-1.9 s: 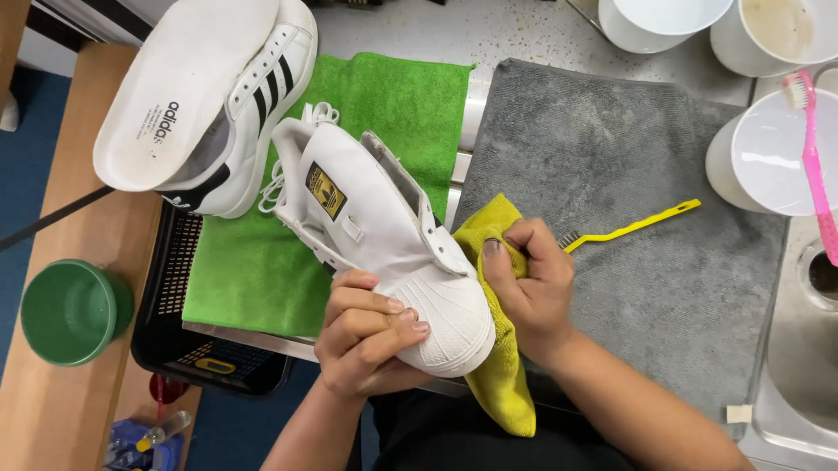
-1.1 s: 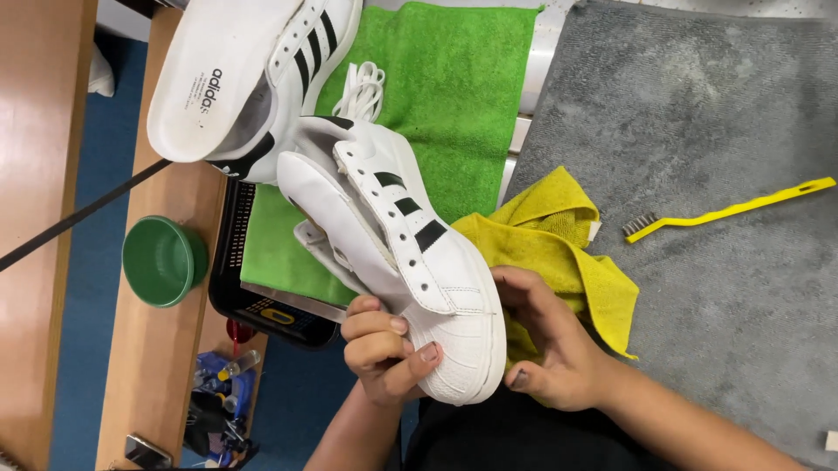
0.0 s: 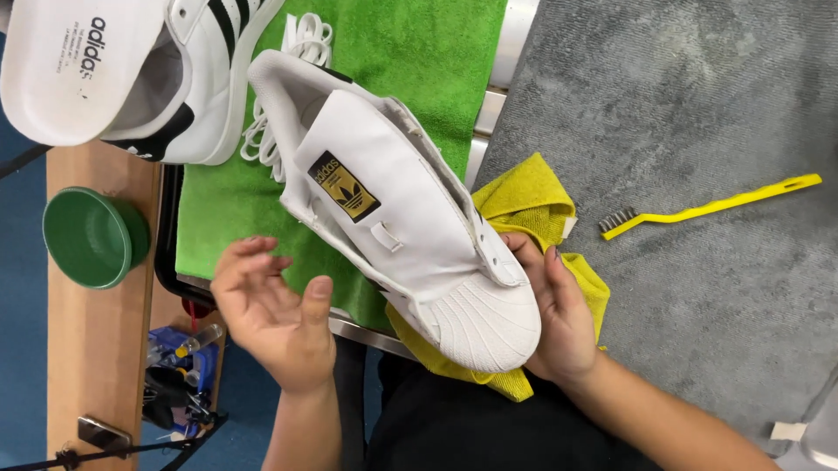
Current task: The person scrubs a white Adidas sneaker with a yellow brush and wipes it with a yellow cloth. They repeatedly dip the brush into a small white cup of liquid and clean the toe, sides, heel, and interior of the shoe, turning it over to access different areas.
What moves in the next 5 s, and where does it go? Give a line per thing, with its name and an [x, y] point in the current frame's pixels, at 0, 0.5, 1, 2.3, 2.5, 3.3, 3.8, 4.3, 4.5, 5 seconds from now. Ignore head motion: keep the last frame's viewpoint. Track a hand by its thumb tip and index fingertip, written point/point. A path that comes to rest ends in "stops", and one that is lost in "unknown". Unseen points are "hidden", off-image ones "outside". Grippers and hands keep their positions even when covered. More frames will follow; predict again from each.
white Adidas sneaker: [393, 216] [392, 213] [421, 201] [401, 199] [365, 210] [263, 152] outside [356, 316] [379, 340] [473, 362]
yellow brush: [710, 207] [710, 207] [710, 207] [710, 207] [710, 207] [705, 206] outside outside outside outside
left hand: [317, 278]/[266, 266] [411, 299]/[364, 213] [446, 330]/[364, 228] [412, 403]/[304, 216] [415, 343]/[410, 311] [397, 244]/[262, 118] [406, 5]/outside [381, 342]/[353, 181] [483, 366]/[441, 271] [573, 436]/[594, 322]
right hand: [553, 250]/[495, 251] [511, 267]/[488, 262] [528, 276]/[502, 261] [559, 265]/[509, 246] [560, 273]/[492, 252] [690, 222]/[680, 208] outside outside outside outside

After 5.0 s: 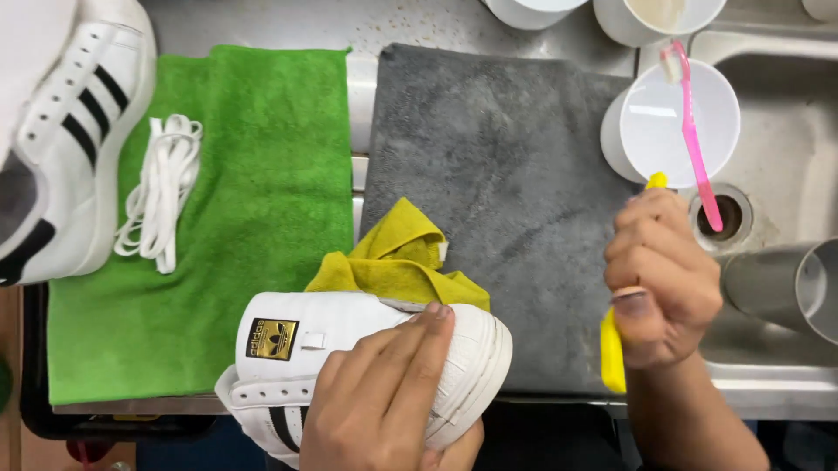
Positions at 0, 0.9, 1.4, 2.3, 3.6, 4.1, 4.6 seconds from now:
white Adidas sneaker: [360, 373] [401, 365] [394, 362] [389, 368] [390, 362] stops
yellow brush: [631, 285] [626, 294] [626, 302] [609, 343] [597, 315] [583, 319] [595, 313]
left hand: [453, 408]/[444, 312] [507, 377]/[504, 313] [505, 374]/[502, 313] [494, 391]/[498, 318] [491, 376]/[500, 310] [484, 377]/[500, 308] [492, 361]/[493, 306]
right hand: [625, 284]/[624, 296] [602, 294]/[617, 311] [611, 303]/[618, 320] [595, 348]/[596, 367] [587, 313]/[596, 341] [555, 318]/[585, 347] [585, 305]/[587, 327]

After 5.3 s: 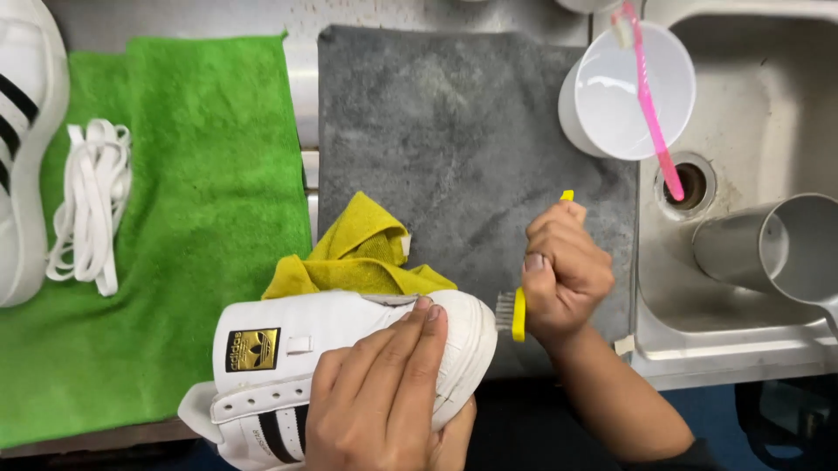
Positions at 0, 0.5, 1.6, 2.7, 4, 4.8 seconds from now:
white Adidas sneaker: [340, 377] [343, 374] [332, 333] [320, 353] [222, 350] [239, 389]
yellow cloth: [359, 258] [359, 258] [359, 258] [359, 258] [386, 297] [412, 321]
yellow brush: [541, 268] [542, 298] [549, 251] [543, 223] stops
left hand: [439, 366]/[439, 310] [447, 369]/[442, 304] [445, 352]/[437, 236] [385, 401]/[384, 302] [312, 330]/[319, 263] [288, 421]/[291, 364]
right hand: [537, 252]/[540, 282] [537, 291]/[550, 315] [535, 239]/[536, 264] [501, 221]/[501, 212] [401, 199]/[409, 212] [373, 229]/[388, 233]

